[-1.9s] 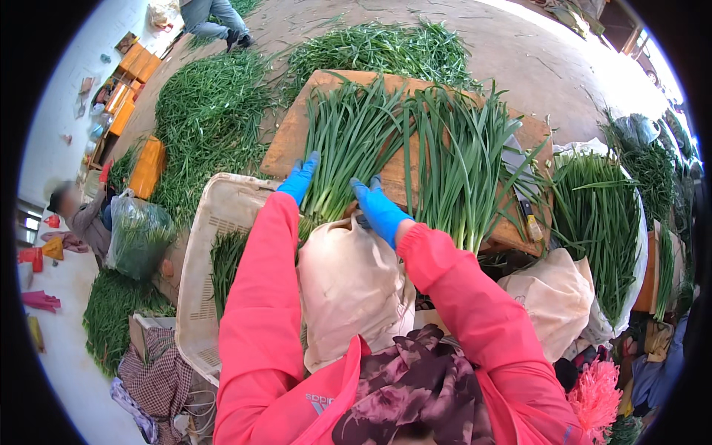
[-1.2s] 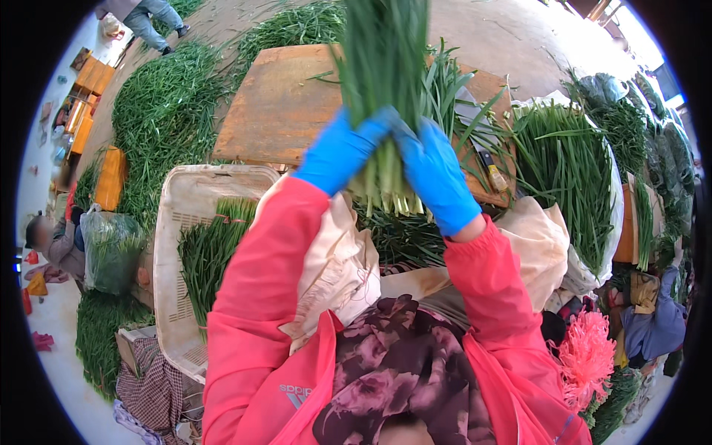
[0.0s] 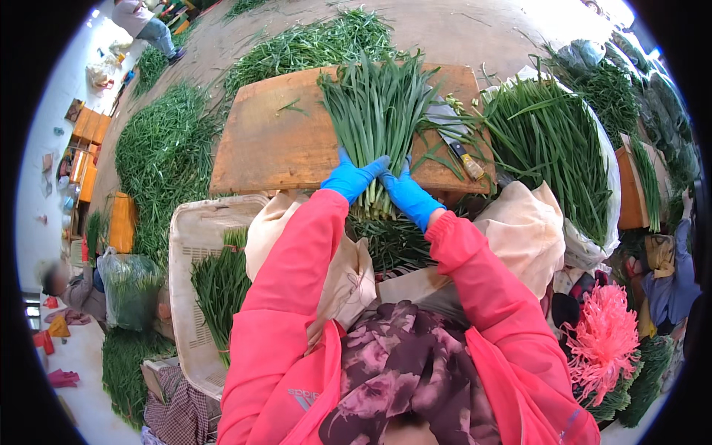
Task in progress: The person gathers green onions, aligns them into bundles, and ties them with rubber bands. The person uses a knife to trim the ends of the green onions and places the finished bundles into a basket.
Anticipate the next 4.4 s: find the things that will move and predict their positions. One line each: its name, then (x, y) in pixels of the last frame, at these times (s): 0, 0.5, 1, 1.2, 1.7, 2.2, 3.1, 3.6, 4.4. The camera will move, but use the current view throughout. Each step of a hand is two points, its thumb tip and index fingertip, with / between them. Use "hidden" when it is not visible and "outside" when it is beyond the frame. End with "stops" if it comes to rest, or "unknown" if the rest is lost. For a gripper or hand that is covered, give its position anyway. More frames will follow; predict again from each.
left hand: (382, 161)/(339, 146) (353, 156)/(310, 143) (394, 166)/(394, 124) (385, 161)/(385, 126) (377, 152)/(383, 128) (377, 153)/(382, 126) (370, 151)/(378, 122) (370, 148)/(378, 126) (377, 155)/(376, 133)
right hand: (376, 177)/(399, 161) (422, 179)/(421, 180) (402, 210)/(409, 201) (415, 205)/(419, 202) (378, 192)/(370, 184) (377, 188)/(371, 176) (374, 169)/(372, 164) (435, 165)/(434, 156) (386, 219)/(393, 215)

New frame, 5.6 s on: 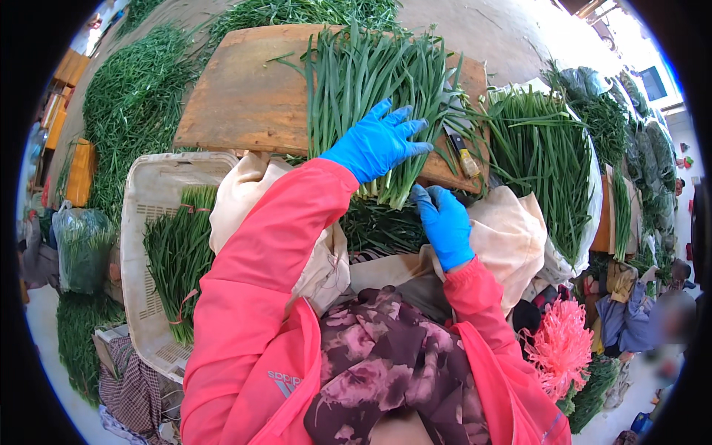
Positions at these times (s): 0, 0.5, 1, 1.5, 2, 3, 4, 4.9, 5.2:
bunch of green onions: (376, 102) (374, 104) (373, 107) (373, 106) (377, 102) (382, 103) (382, 102) (387, 113) (374, 114)
left hand: (405, 154)/(428, 147) (403, 167)/(416, 166) (403, 167)/(419, 167) (405, 150)/(423, 147) (394, 138)/(413, 134) (408, 153)/(426, 142) (390, 153)/(413, 145) (371, 139)/(392, 120) (316, 114)/(305, 94)
right hand: (412, 196)/(418, 196) (408, 192)/(406, 199) (409, 187)/(405, 193) (389, 236)/(385, 240) (393, 196)/(410, 197) (428, 189)/(427, 186) (377, 205)/(399, 201) (400, 198)/(397, 201) (391, 215)/(395, 220)

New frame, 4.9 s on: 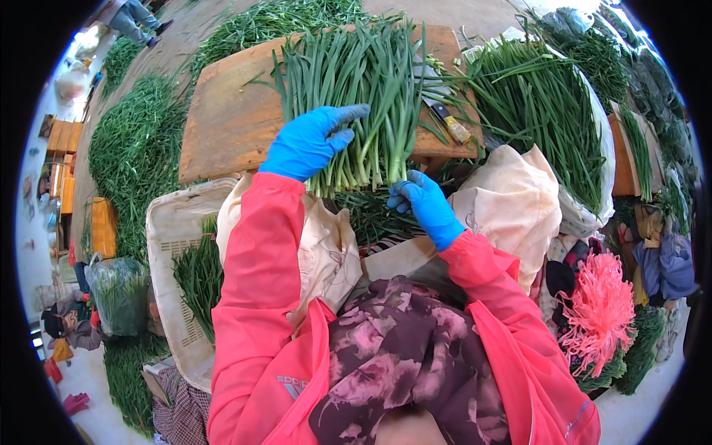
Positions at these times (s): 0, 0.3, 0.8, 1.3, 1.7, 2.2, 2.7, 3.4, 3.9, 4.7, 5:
bunch of green onions: (356, 102) (350, 107) (347, 101) (343, 101) (341, 100) (341, 104) (345, 100) (356, 104) (351, 106) stops
left hand: (348, 131)/(363, 108) (293, 122)/(281, 107) (331, 132)/(313, 126) (330, 139)/(302, 122) (320, 125)/(277, 97) (336, 147)/(306, 99) (338, 144)/(307, 99) (320, 120)/(300, 123) (334, 134)/(306, 123) (323, 131)/(290, 126) (324, 131)/(287, 127)
right hand: (396, 182)/(394, 185) (392, 200)/(399, 204) (369, 150)/(399, 128) (386, 166)/(408, 136) (389, 147)/(397, 145) (367, 144)/(359, 136) (367, 138)/(360, 132) (424, 142)/(442, 124) (407, 155)/(418, 135) (380, 192)/(393, 195) (400, 171)/(395, 181)

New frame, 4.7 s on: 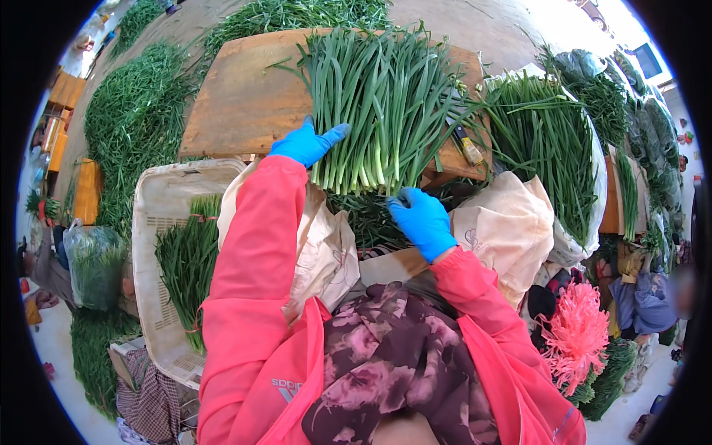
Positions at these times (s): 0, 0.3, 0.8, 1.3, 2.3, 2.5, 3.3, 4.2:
left hand: (345, 129)/(307, 118) (346, 129)/(304, 118) (348, 129)/(304, 116) (413, 224)/(400, 223) (295, 121)/(281, 129) (329, 116)/(316, 124) (356, 149)/(310, 125) (356, 180)/(323, 110)
right hand: (390, 198)/(401, 204) (414, 181)/(406, 190) (407, 157)/(402, 173) (431, 182)/(425, 196) (425, 189)/(422, 197) (407, 159)/(394, 171) (424, 156)/(404, 151) (352, 141)/(333, 171)

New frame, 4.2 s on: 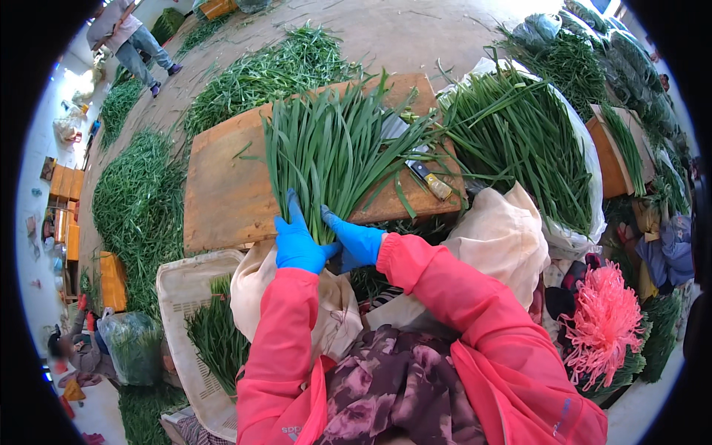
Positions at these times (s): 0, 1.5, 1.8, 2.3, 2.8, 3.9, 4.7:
bunch of green onions: (328, 167) (320, 168) (315, 172) (313, 172) hidden (317, 171) (320, 168)
right hand: (322, 212)/(318, 239) (445, 38)/(445, 30) (356, 159)/(351, 152) (345, 194)/(354, 190) (341, 200)/(349, 194) (374, 115)/(378, 117) (448, 37)/(440, 16)

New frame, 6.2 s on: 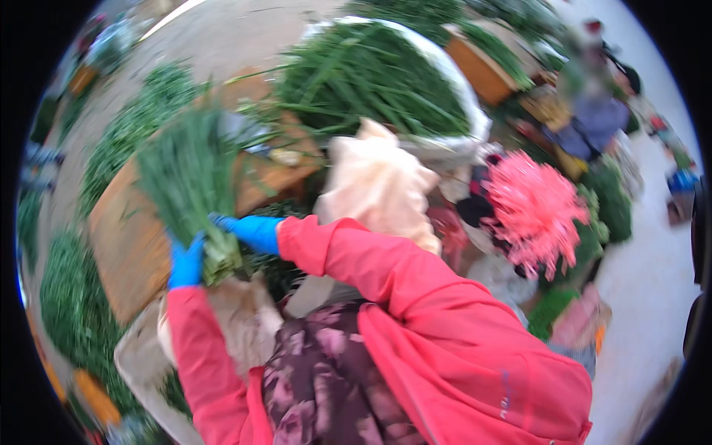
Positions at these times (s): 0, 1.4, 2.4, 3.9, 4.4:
bunch of green onions: (195, 184) (193, 199) (193, 199) (188, 186) (188, 187)
pink tying string: hidden hidden (188, 314) (221, 200) (212, 205)
left hand: (199, 234)/(181, 220) (178, 270)/(173, 251) (134, 321)/(142, 318) (219, 208)/(216, 200) (208, 209)/(206, 195)
right hand: (216, 223)/(230, 240) (451, 251)/(447, 251) (269, 300)/(270, 295) (220, 203)/(220, 187) (216, 212)/(221, 201)

